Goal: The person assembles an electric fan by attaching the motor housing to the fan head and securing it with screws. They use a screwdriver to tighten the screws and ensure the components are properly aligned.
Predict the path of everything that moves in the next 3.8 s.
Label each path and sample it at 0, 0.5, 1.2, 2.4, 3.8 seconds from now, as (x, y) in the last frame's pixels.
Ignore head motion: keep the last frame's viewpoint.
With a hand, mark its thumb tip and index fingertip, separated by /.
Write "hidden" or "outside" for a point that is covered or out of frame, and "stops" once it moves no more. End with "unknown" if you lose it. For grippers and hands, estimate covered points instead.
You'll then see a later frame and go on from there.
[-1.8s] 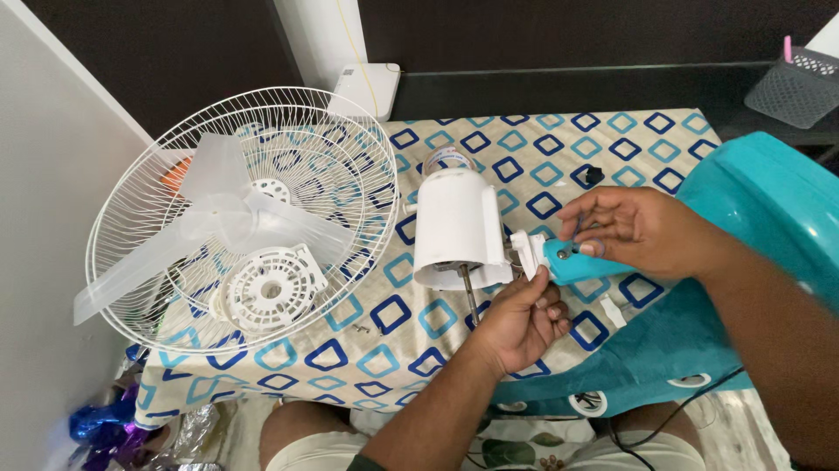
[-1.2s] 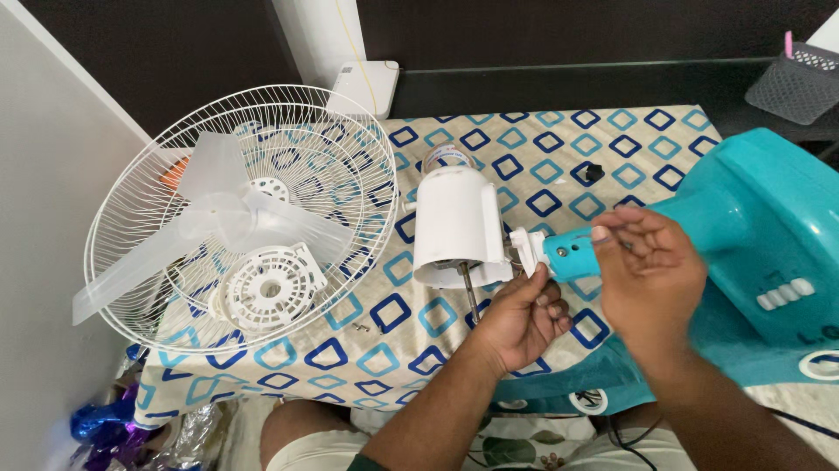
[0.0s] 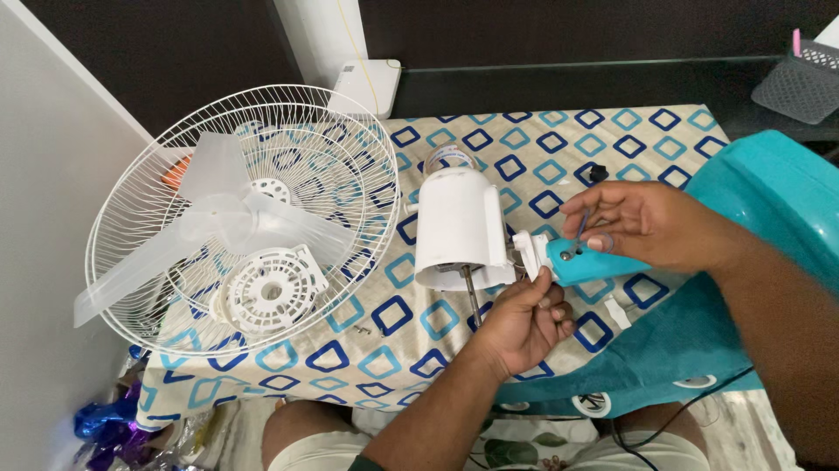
small thin blue screwdriver: (582, 225) (586, 225) (604, 243) (575, 231) (579, 230)
right hand: (592, 246)/(567, 213) (588, 249)/(569, 215) (586, 253)/(605, 226) (586, 257)/(560, 221) (584, 258)/(567, 227)

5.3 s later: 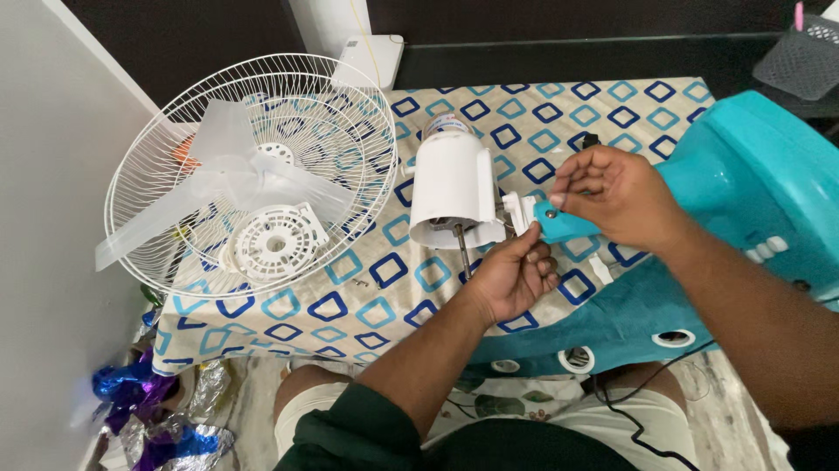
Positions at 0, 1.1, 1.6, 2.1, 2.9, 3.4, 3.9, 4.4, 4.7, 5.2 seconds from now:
small thin blue screwdriver: (565, 191) (577, 194) (598, 204) (601, 179) (567, 184) (562, 196) (579, 203) (584, 174) (573, 180) (568, 183)
right hand: (557, 200)/(559, 178) (561, 195)/(580, 182) (578, 201)/(601, 188) (586, 189)/(593, 168) (565, 204)/(557, 172) (551, 200)/(564, 184) (562, 190)/(588, 183) (568, 189)/(580, 167) (572, 205)/(566, 170) (570, 204)/(558, 171)

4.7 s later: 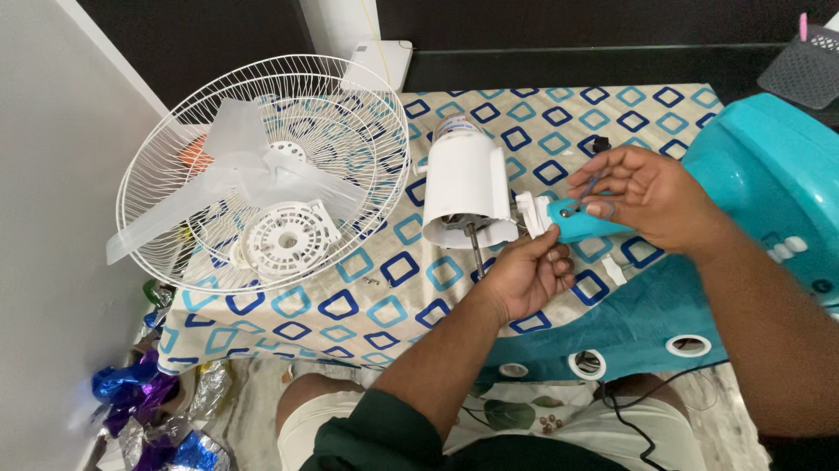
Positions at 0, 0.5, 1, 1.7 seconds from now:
small thin blue screwdriver: (591, 184) (586, 187) (581, 196) (582, 207)
right hand: (590, 209)/(583, 174) (587, 208)/(575, 175) (568, 207)/(578, 184) (569, 209)/(579, 189)

